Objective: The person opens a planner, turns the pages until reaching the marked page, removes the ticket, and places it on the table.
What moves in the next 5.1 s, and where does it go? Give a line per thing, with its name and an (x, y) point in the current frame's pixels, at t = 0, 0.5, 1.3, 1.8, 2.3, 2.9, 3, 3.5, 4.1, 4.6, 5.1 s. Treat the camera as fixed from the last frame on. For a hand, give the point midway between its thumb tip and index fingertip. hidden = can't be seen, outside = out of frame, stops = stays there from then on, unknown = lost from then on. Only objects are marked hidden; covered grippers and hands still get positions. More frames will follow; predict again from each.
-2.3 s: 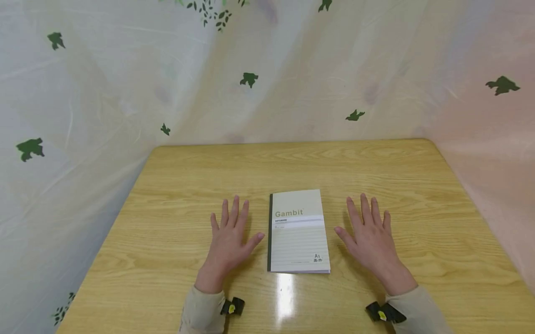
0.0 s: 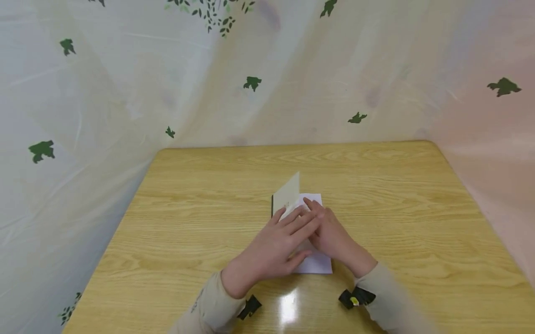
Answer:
white Gambit notebook: (298, 227) (295, 233) (276, 230) stops
left hand: (316, 237) (289, 233) (250, 240) (256, 248) (255, 251) (255, 244) (254, 240) (252, 231) (250, 231) (249, 237) (256, 247)
right hand: (302, 216) (302, 210) (310, 209) (307, 208) (304, 201) (300, 199) (296, 201) (276, 210) (261, 225) (260, 254) (269, 247)

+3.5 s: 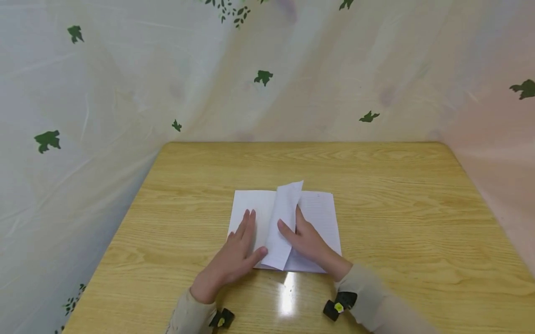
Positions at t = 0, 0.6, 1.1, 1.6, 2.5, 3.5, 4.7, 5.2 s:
left hand: (260, 229) (259, 230) (257, 235) (263, 246) unknown
right hand: (286, 209) (269, 223) (268, 253) (277, 245) (316, 204) (312, 198) (277, 236) (274, 243)

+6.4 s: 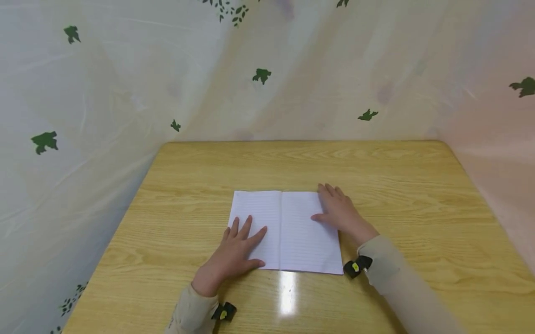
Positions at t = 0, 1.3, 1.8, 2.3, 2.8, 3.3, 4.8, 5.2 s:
right hand: (316, 200) (320, 200) (320, 199) (318, 201) (305, 205) (286, 223) (269, 252) (271, 253)

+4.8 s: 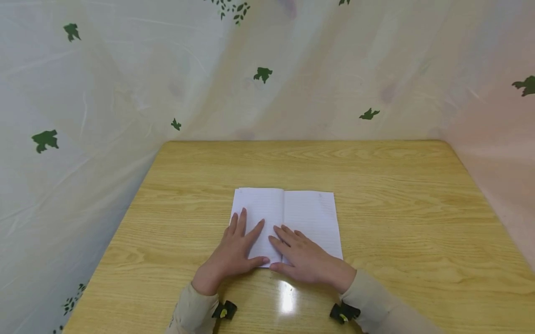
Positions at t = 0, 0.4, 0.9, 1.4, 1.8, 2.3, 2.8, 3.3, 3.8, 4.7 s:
right hand: (271, 251) (273, 252) (290, 229) (312, 204) (315, 203) (311, 202) (305, 207) (288, 225) (279, 235) (275, 247)

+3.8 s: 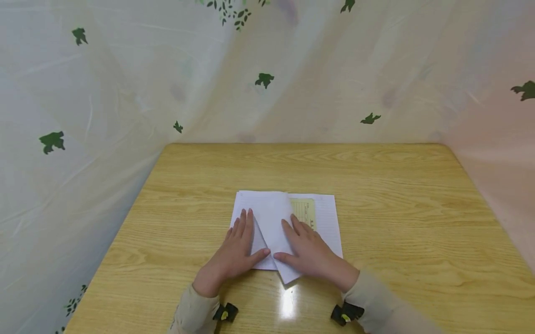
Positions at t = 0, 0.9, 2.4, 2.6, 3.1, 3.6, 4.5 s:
pale yellow paper ticket: (304, 215) (304, 215) (304, 215) (300, 229) (300, 229) (304, 228) (328, 221)
left hand: (260, 230) (266, 243) (265, 245) unknown
right hand: (279, 236) (275, 249) (306, 205) (308, 204) (310, 203) (315, 207) (338, 202)

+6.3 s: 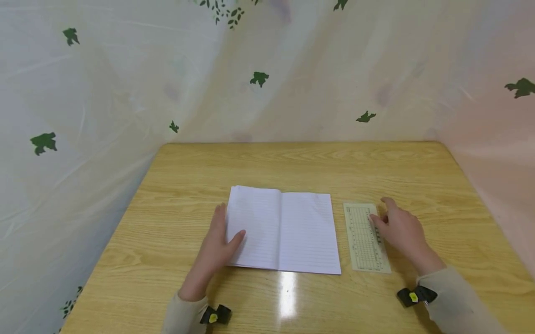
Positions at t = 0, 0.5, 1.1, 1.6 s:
white Gambit notebook: (282, 230) (290, 228) (306, 233) (309, 230)
left hand: (234, 218) (255, 214) (287, 234) (301, 255)
right hand: (378, 208) (373, 209) (375, 214) (375, 218)

